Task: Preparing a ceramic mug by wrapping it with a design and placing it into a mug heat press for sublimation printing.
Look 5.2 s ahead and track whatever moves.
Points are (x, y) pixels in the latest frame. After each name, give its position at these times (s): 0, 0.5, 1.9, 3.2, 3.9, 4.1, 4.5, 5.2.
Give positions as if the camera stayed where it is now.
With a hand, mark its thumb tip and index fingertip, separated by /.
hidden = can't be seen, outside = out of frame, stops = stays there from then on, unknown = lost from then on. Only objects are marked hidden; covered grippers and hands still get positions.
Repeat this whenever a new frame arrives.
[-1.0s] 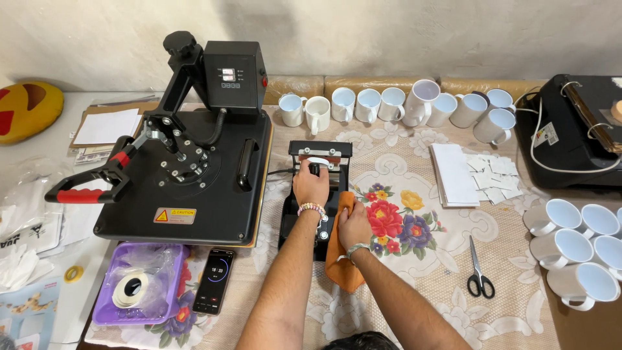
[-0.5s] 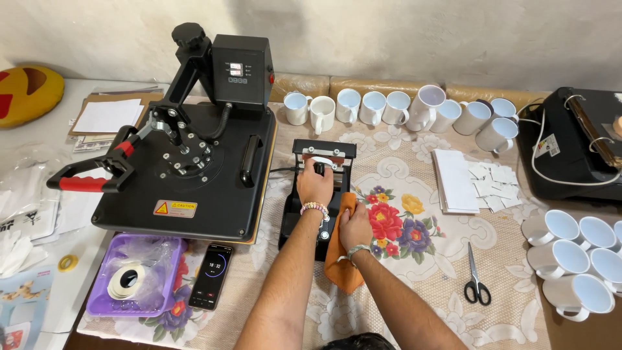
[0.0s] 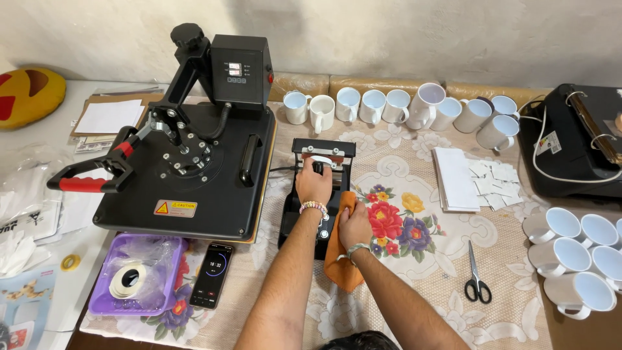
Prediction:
right hand: (346, 210)/(354, 203) (346, 210)/(354, 202) (345, 211)/(353, 204) (346, 213)/(366, 198) (346, 210)/(355, 199) (346, 210)/(361, 195) (345, 210)/(349, 201) (345, 210)/(348, 201)

